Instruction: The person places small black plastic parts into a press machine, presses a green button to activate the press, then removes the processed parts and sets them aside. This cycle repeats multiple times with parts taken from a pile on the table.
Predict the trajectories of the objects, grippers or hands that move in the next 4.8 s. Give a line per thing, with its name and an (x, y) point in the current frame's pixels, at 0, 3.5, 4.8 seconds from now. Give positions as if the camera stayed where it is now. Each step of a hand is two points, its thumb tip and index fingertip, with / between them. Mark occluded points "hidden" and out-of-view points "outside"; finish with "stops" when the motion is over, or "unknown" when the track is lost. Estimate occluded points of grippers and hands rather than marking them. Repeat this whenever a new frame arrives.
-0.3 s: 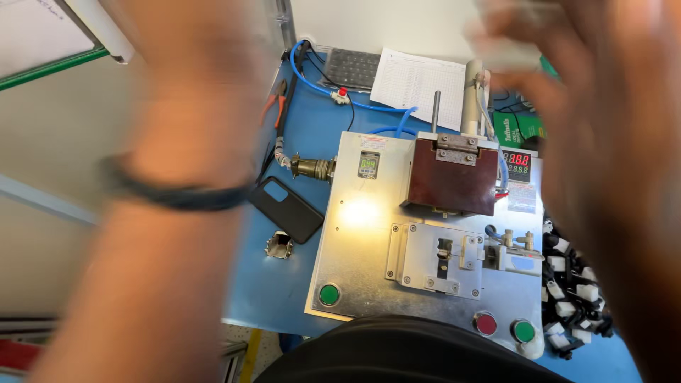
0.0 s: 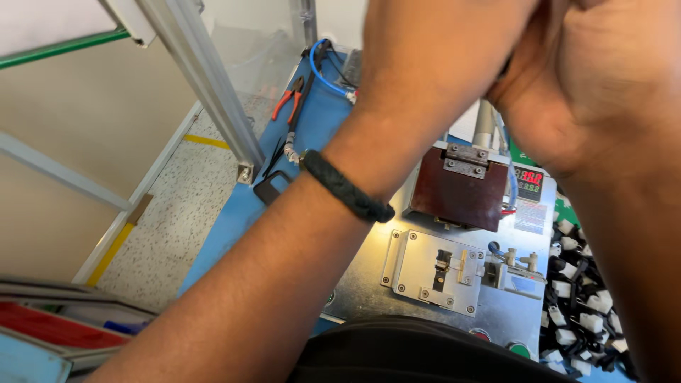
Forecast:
black smartphone: (273, 190) outside outside

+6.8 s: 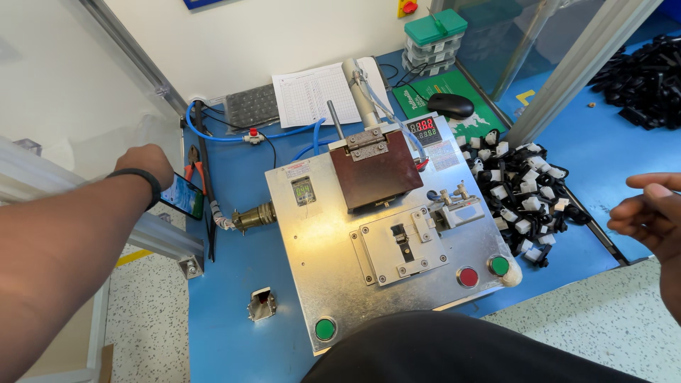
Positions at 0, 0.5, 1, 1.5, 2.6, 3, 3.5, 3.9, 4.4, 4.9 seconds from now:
black and white plastic part: hidden hidden hidden hidden hidden (301, 199) (292, 271) (436, 218) (407, 229) (404, 237)
left hand: (168, 165)/(165, 161) (179, 185)/(175, 164) (210, 198)/(200, 167) outside (292, 334)/(281, 324) (324, 312)/(309, 305) (332, 316)/(324, 309) (329, 322)/(327, 319) stops
right hand: (650, 193)/(632, 186) (623, 179)/(613, 177) (606, 142)/(593, 146) (436, 145)/(436, 139) (408, 135)/(405, 129) (305, 196)/(278, 183) (288, 283)/(268, 267) (431, 227)/(422, 206) (400, 232)/(394, 213) (395, 238)/(389, 221)

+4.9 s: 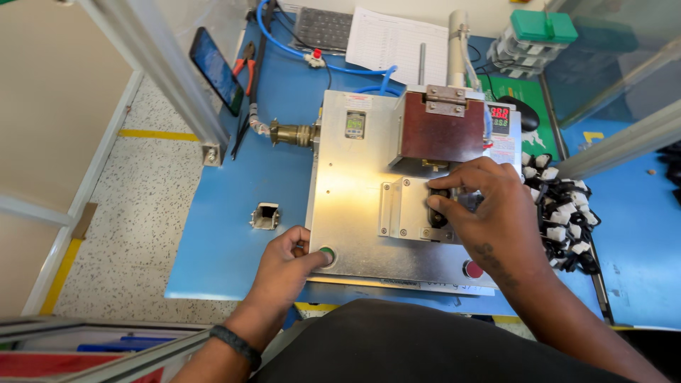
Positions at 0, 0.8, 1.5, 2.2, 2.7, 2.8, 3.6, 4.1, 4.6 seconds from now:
left hand: (330, 256)/(323, 249) (327, 256)/(323, 248) (324, 254)/(322, 244) (331, 262)/(326, 247) (337, 275)/(326, 244) (337, 276)/(325, 247) (334, 284)/(337, 245) (330, 281)/(337, 239) (330, 282)/(326, 244)
right hand: (433, 203)/(434, 186) (427, 203)/(430, 184) (501, 260)/(501, 258) (509, 252)/(526, 242) (441, 211)/(445, 196) (443, 216)/(446, 203) (452, 205)/(447, 202) (444, 195)/(442, 191) (443, 255)/(462, 234)

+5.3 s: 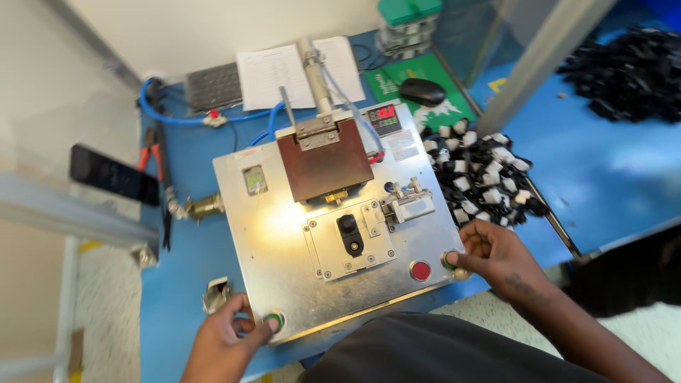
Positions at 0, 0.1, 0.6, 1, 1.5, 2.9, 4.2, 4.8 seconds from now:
black and white plastic part: (350, 235) (350, 235) (346, 227) (337, 206) (218, 305) (232, 316) (146, 196) (252, 320)
black and white plastic part: hidden hidden (459, 174) (403, 194) (377, 217) (354, 218) (358, 227) (351, 233)
left hand: (277, 322)/(267, 304) (275, 321)/(260, 308) (355, 242)/(331, 216) (350, 209)/(335, 197) (211, 293)/(214, 291) (258, 301)/(247, 295) (178, 199)/(175, 181) (282, 315)/(277, 307)
right hand: (446, 258)/(453, 247) (451, 254)/(456, 243) (467, 182)/(465, 166) (406, 199)/(404, 185) (335, 223)/(339, 215) (452, 244)/(456, 226) (355, 237)/(355, 240) (380, 251)/(374, 239)

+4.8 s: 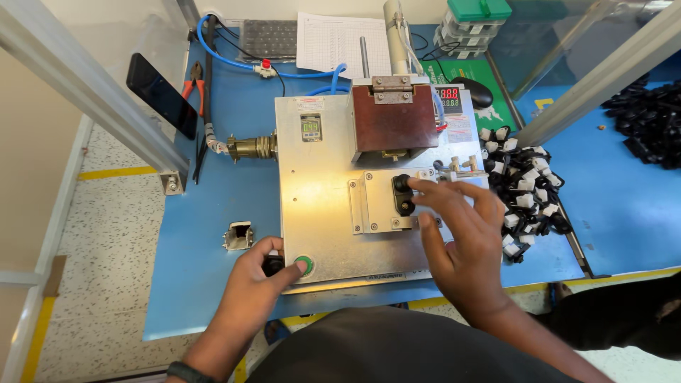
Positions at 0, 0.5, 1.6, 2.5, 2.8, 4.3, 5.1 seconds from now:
black and white plastic part: (273, 264) (264, 268) (382, 192) (265, 262) (262, 263) (215, 261) (241, 263)
black and white plastic part: (402, 195) (402, 195) (398, 184) (278, 261) (274, 263) (229, 249) (258, 256)
black and white plastic part: hidden hidden (480, 164) (410, 197) (397, 201) (407, 195) (405, 194)
left hand: (305, 265)/(299, 258) (295, 264)/(288, 258) (414, 192)/(399, 170) (300, 264)/(290, 262) (303, 269)/(292, 262) (246, 244)/(241, 240) (278, 256)/(278, 250)
right hand: (428, 217)/(425, 203) (476, 249)/(473, 240) (510, 177)/(509, 160) (408, 198)/(410, 168) (475, 242)/(490, 228) (417, 193)/(411, 186) (419, 196)/(418, 182)

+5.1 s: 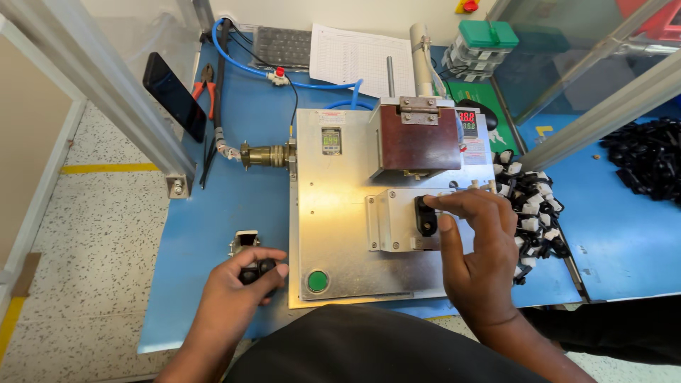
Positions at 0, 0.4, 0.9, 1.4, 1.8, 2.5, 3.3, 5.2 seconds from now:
black and white plastic part: (249, 274) (272, 281) (263, 281) (255, 286) (375, 222) (261, 225) (268, 273) hidden
black and white plastic part: (266, 267) (287, 277) (277, 277) (267, 273) (391, 212) (279, 218) (279, 268) hidden
black and white plastic part: (426, 215) (424, 214) (424, 214) (424, 214) (424, 214) (302, 225) (285, 275) hidden
black and white plastic part: hidden hidden hidden hidden (517, 200) (421, 205) (406, 210) (436, 206)
left hand: (288, 269)/(287, 262) (316, 282)/(306, 272) (305, 283)/(293, 275) (296, 267)/(281, 257) (411, 217)/(396, 192) (306, 217)/(299, 207) (312, 283)/(288, 269) unknown
right hand: (442, 218)/(441, 204) (490, 251)/(511, 228) (485, 264)/(483, 260) (515, 239)/(529, 225) (539, 213)/(549, 201) (418, 207)/(425, 192) (489, 264)/(491, 251) (453, 202)/(440, 206)

